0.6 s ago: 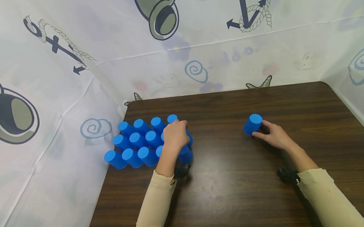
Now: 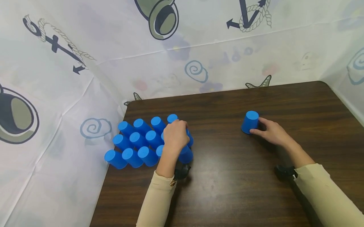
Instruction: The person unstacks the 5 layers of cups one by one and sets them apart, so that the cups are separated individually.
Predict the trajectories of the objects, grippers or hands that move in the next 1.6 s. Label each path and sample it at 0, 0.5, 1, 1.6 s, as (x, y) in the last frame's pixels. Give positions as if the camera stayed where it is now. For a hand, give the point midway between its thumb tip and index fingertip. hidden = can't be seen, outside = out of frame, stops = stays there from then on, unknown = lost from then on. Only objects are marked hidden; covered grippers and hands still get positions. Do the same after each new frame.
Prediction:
blue plastic cup: (250, 122) (222, 122) (198, 121) (189, 120)
right hand: (249, 124) (220, 123) (196, 122) (186, 122)

